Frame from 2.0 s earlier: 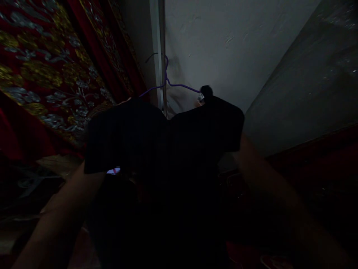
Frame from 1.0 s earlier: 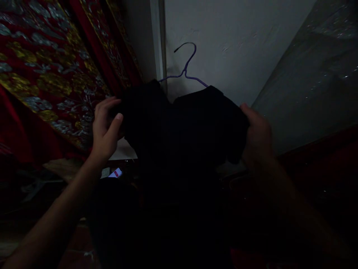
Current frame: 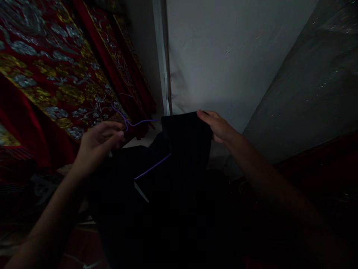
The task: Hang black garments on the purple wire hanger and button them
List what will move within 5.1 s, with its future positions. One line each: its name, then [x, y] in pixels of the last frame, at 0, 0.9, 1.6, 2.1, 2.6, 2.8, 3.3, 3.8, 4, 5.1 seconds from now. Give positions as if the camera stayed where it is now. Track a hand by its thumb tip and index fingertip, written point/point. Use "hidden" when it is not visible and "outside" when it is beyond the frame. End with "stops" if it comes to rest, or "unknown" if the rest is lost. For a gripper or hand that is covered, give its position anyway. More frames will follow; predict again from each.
black short-sleeved garment: [159, 179] [188, 161] [167, 139] [177, 160] [173, 159] [175, 157] [172, 160] [170, 159] [173, 159] [169, 155]
purple wire hanger: [128, 127] [176, 108] [163, 72] [166, 103] stops
left hand: [120, 128]/[118, 122] [176, 174]/[179, 162] [168, 164]/[168, 157] [177, 190]/[178, 188] [181, 195]/[182, 191] [181, 193]/[175, 185] [171, 190]/[171, 193] [173, 195]/[173, 190] [173, 195]/[172, 190] [177, 181]/[179, 182]
right hand: [195, 110]/[192, 120] [243, 112]/[233, 118] [225, 82]/[211, 92] [222, 143]/[225, 139] unknown

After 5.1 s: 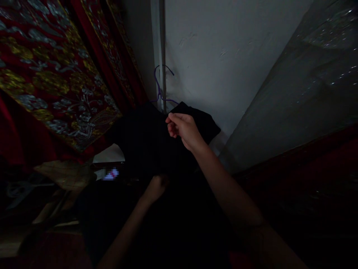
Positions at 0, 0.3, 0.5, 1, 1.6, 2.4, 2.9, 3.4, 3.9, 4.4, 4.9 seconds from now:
black short-sleeved garment: [162, 153] [165, 161] [165, 158] [158, 156] [167, 188] [165, 165] [168, 167] [165, 167] [176, 157] [176, 155] [165, 153]
left hand: [169, 179]/[170, 180] [160, 121]/[162, 114] [162, 117]/[163, 117] [102, 140]/[105, 138] [153, 162]/[154, 161] [150, 170]/[150, 171] [125, 149]/[124, 150] [129, 132]/[128, 135] [130, 122]/[139, 117] [139, 113]/[138, 107] [128, 113]/[130, 112]
right hand: [166, 108]/[167, 121] [165, 113]/[165, 126] [164, 117]/[166, 129] [159, 168]/[160, 179] [165, 182]/[166, 173] [177, 123]/[174, 125] [189, 130]/[195, 136] [185, 133]/[187, 138] [207, 118]/[208, 110] unknown

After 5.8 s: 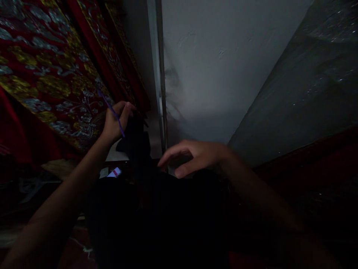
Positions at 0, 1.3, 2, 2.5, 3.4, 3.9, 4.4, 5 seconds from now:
black short-sleeved garment: [140, 164] [157, 154] [159, 155] [165, 154] [165, 155] [164, 157] [156, 151] [160, 186]
purple wire hanger: [115, 114] [158, 98] [163, 103] stops
left hand: [129, 101]/[136, 112] [141, 152]/[137, 144] [148, 169]/[143, 162] [168, 175]/[167, 169] [160, 124]/[162, 115] [163, 120]/[165, 121] [108, 144]/[110, 148] [153, 161]/[155, 160]
right hand: [172, 170]/[160, 160] [185, 138]/[186, 106] [164, 170]/[165, 178] [165, 174]/[164, 182] [167, 117]/[165, 126] [168, 123]/[165, 131] [164, 168]/[162, 176] [154, 184]/[158, 165]

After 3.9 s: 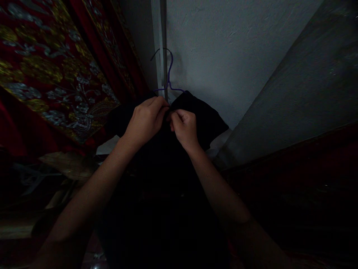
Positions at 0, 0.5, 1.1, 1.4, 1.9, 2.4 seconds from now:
black short-sleeved garment: [167, 149] [158, 143] [164, 179] [165, 178] [164, 158] [166, 162]
left hand: [166, 110]/[168, 111] [107, 137]/[109, 140] [156, 153]/[157, 153] [159, 152]/[163, 145] [143, 161]/[140, 165] [142, 129]/[137, 135]
right hand: [171, 113]/[168, 122] [167, 161]/[165, 169] [157, 177]/[160, 158] [168, 151]/[163, 153] [175, 118]/[182, 127] [185, 123]/[194, 133]

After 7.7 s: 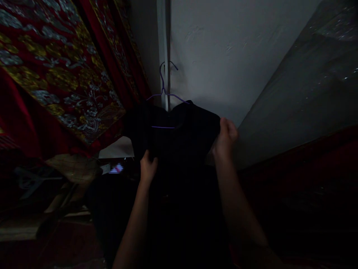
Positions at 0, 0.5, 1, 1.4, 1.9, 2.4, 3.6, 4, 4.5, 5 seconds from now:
black short-sleeved garment: [173, 149] [168, 149] [165, 148] [165, 150] [167, 148] [161, 145] [157, 145] [166, 181] [167, 191] [170, 174]
left hand: [157, 158]/[154, 152] [165, 167]/[164, 163] [168, 170]/[166, 168] [166, 169]/[164, 167] [171, 174]/[169, 173] [171, 170]/[171, 171] [114, 149]/[118, 153] [147, 156]/[149, 157] [165, 158]/[168, 157] [158, 182]/[160, 181]
right hand: [224, 122]/[220, 124] [166, 169]/[167, 179] [170, 167]/[171, 175] [167, 173]/[167, 178] [170, 171]/[168, 178] [172, 106]/[174, 116] [163, 158]/[164, 165] [180, 159]/[180, 166] [161, 167]/[158, 168] [171, 152]/[178, 154]

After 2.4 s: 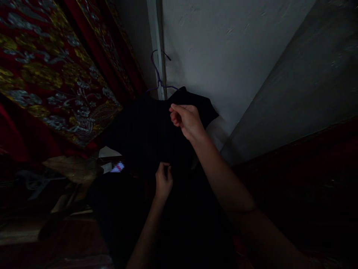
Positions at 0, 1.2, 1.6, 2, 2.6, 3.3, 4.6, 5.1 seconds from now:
black short-sleeved garment: [159, 142] [155, 142] [165, 178] [166, 188] [169, 171] [164, 153] [168, 138] [166, 148]
left hand: [171, 167]/[171, 167] [111, 147]/[116, 151] [144, 154]/[147, 155] [163, 155]/[167, 154] [157, 179]/[160, 178] [130, 146]/[122, 149] [131, 104]/[134, 105] [132, 97]/[135, 95]
right hand: [169, 100]/[171, 111] [162, 155]/[164, 162] [180, 155]/[180, 162] [160, 164]/[157, 166] [169, 148]/[177, 150] [181, 120]/[197, 124] [207, 94]/[209, 97] unknown

